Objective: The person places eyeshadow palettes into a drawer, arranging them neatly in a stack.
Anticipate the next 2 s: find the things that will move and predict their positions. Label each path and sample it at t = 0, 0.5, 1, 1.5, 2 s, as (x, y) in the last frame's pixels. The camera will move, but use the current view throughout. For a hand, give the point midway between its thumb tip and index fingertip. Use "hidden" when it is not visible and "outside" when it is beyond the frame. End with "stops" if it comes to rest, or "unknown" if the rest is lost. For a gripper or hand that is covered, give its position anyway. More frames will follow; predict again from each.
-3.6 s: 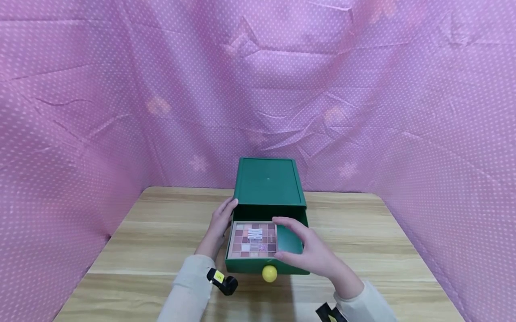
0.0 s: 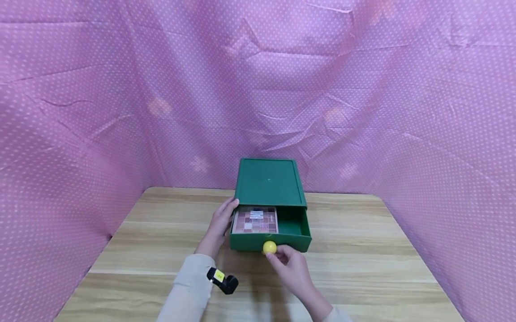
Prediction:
green drawer with yellow knob: (270, 240) (270, 225) (270, 217) (271, 214) (270, 213)
right hand: (265, 251) (265, 237) (265, 228) (266, 224) (269, 223)

